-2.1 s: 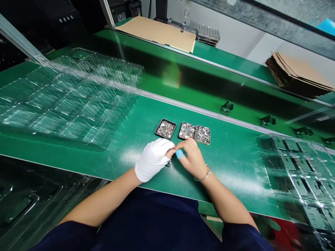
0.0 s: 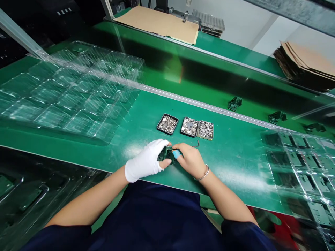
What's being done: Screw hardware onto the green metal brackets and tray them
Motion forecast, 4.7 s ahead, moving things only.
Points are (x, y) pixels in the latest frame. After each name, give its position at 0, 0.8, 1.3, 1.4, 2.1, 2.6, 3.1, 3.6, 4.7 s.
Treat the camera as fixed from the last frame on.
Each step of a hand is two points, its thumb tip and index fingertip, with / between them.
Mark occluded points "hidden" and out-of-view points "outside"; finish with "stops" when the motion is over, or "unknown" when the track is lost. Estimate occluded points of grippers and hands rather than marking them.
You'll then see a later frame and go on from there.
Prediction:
green metal bracket: (167, 155) (171, 153) (163, 154) (163, 154) (164, 155) (164, 152) (170, 151) (171, 153) (177, 158)
left hand: (171, 159)/(172, 147) (167, 154)/(166, 137) (161, 160)/(161, 144) (160, 160)/(160, 145) (162, 161)/(161, 145) (164, 160)/(161, 144) (170, 156)/(171, 141) (168, 161)/(170, 143) (186, 149)/(179, 158)
right hand: (176, 152)/(171, 149) (181, 147)/(178, 147) (189, 151)/(181, 151) (185, 153)/(177, 152) (182, 157)/(174, 156) (179, 150)/(177, 148) (176, 160)/(171, 156) (215, 133)/(209, 132) (185, 150)/(180, 151)

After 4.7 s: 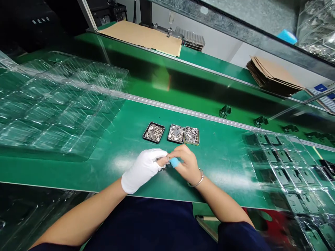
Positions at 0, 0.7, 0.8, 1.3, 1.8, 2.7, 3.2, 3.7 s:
green metal bracket: (164, 166) (160, 161) (159, 161) (159, 162) (160, 165) (197, 106) (201, 102) (201, 102)
left hand: (171, 156)/(165, 166) (155, 153)/(158, 146) (156, 155)/(160, 148) (157, 156)/(162, 152) (159, 154)/(159, 149) (149, 150)/(152, 150) (149, 152)/(154, 151) (140, 154)/(142, 151)
right hand: (171, 158)/(166, 159) (168, 154)/(166, 156) (166, 155)/(164, 156) (164, 156)/(160, 156) (163, 154)/(161, 151) (197, 100)/(196, 103) (204, 97)/(196, 106) (184, 147)/(184, 147)

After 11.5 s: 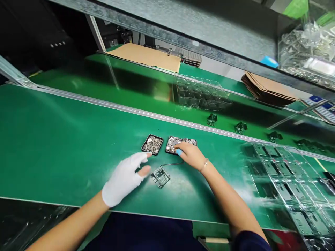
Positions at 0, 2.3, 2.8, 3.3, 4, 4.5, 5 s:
green metal bracket: (161, 177) (161, 177) (161, 177) (157, 178) (158, 172) (149, 178) (152, 179)

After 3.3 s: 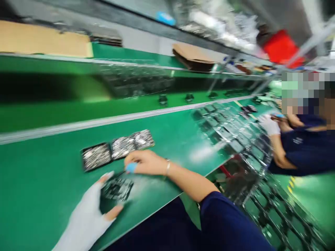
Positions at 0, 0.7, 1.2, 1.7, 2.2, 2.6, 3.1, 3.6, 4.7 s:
green metal bracket: (117, 191) (111, 186) (100, 201) (104, 199) (100, 195) (108, 190) (106, 194) (102, 197) (102, 194)
left hand: (120, 193)/(111, 173) (110, 191)/(104, 173) (110, 199)/(104, 182) (112, 201)/(105, 186) (106, 187)/(108, 177) (112, 187)/(108, 178) (112, 192)/(101, 179) (80, 189)/(83, 177) (94, 188)/(97, 186)
right hand: (123, 172)/(125, 170) (117, 185)/(120, 183) (112, 188)/(110, 192) (115, 186)/(109, 191) (114, 184)/(110, 186) (122, 180)/(111, 183) (131, 143)/(127, 146) (131, 141)/(127, 141) (103, 182)/(106, 183)

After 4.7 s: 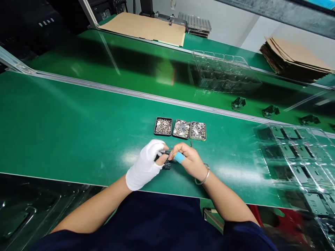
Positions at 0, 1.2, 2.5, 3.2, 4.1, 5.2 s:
green metal bracket: (165, 160) (160, 164) (162, 158) (159, 158) (168, 158) (169, 161)
left hand: (167, 153)/(166, 152) (155, 157)/(156, 159) (156, 164)/(157, 147) (157, 163)/(156, 149) (164, 165)/(165, 147) (164, 152)/(164, 144)
right hand: (173, 153)/(173, 154) (167, 160)/(158, 159) (179, 159)/(171, 157) (178, 157)/(173, 155) (204, 138)/(200, 139) (206, 137)/(200, 138)

